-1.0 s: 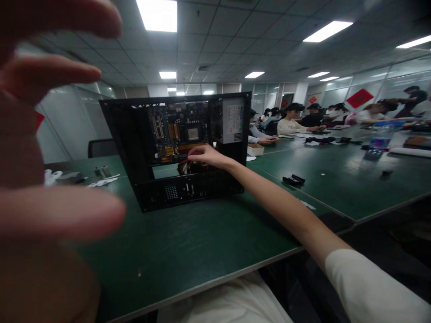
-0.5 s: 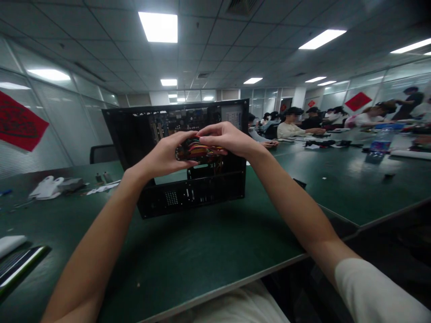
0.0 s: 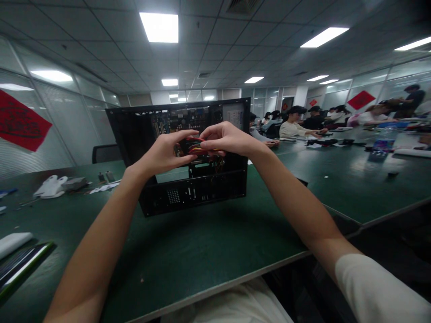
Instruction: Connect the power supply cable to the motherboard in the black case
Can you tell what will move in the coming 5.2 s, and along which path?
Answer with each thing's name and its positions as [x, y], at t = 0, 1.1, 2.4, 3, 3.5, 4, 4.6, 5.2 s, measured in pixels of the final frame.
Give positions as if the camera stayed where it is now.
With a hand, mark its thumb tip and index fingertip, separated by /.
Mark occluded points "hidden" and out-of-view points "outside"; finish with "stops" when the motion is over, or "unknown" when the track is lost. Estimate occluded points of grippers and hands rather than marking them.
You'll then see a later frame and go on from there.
multicolored power supply cable bundle: [196, 146] [194, 146] [199, 147] [199, 144] [194, 161] [197, 166] stops
right hand: [196, 148]/[198, 145] [192, 154]/[198, 152] [191, 142]/[197, 144] [196, 132]/[190, 128] [202, 156]/[202, 155] [206, 161]/[205, 160] [205, 168]/[206, 165] [205, 168]/[205, 166]

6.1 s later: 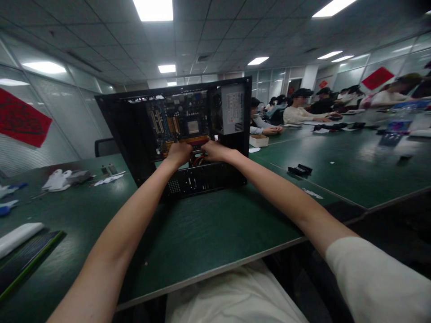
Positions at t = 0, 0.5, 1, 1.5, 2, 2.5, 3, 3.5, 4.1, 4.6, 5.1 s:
right hand: [205, 158]/[204, 155] [197, 153]/[193, 153] [199, 152]/[195, 149] [199, 152]/[197, 149] [198, 151]/[196, 147] [199, 151]/[196, 147] [199, 152]/[197, 149] [201, 152]/[198, 150] [205, 150]/[204, 151] stops

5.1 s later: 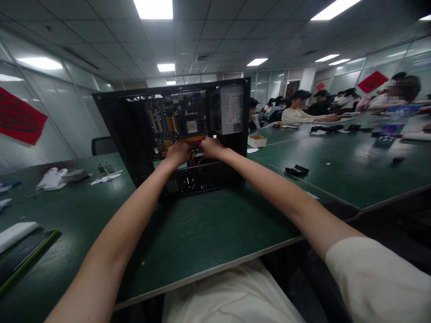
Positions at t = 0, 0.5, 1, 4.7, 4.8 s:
black computer case: [181, 138] [181, 138] [180, 142] [159, 153] [163, 151]
multicolored power supply cable bundle: [194, 155] [194, 155] [203, 159] stops
left hand: [189, 152]/[190, 154] [188, 152]/[190, 154] [189, 156]/[186, 166] [147, 147]/[148, 152] [152, 157]/[154, 163]
right hand: [204, 150]/[202, 151] [203, 149]/[202, 150] [228, 163]/[232, 162] [139, 208]/[153, 200] [156, 205]/[171, 195]

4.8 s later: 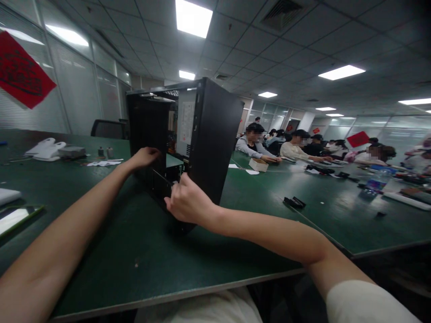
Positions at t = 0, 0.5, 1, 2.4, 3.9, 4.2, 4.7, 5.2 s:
black computer case: [179, 151] [197, 151] [198, 145] [207, 149] stops
multicolored power supply cable bundle: [214, 168] [214, 168] [214, 168] [207, 169] [228, 157] [228, 156] stops
left hand: [162, 154]/[161, 160] [182, 164]/[176, 168] [185, 184]/[178, 182] [196, 167]/[195, 166] [218, 155]/[219, 147] [219, 152]/[222, 141] [220, 151]/[221, 142] [218, 152]/[224, 138]
right hand: [160, 203]/[176, 196] [234, 184]/[239, 187] [240, 176]/[245, 182] [202, 177]/[206, 182] [221, 136]/[221, 143] [221, 135]/[220, 138] [221, 135]/[220, 138] [221, 132]/[222, 134]

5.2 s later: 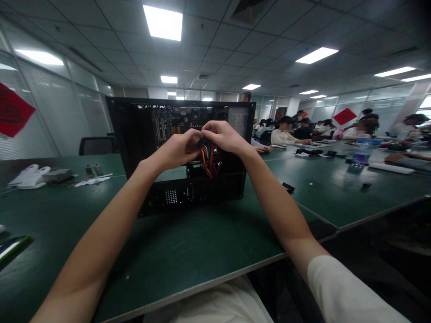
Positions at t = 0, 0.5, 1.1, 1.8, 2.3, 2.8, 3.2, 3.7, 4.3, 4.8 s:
multicolored power supply cable bundle: [207, 153] [195, 149] [192, 165] stops
left hand: [199, 153]/[203, 139] [185, 141]/[189, 135] [186, 159]/[190, 156] [190, 164]/[191, 165] stops
right hand: [199, 134]/[201, 136] [203, 138]/[190, 132] [203, 160]/[201, 160] [202, 167]/[200, 164] [200, 169]/[199, 167] [200, 169]/[199, 167] [200, 163]/[199, 163] [198, 162]/[192, 161] [198, 162]/[194, 158] [198, 162]/[194, 158]

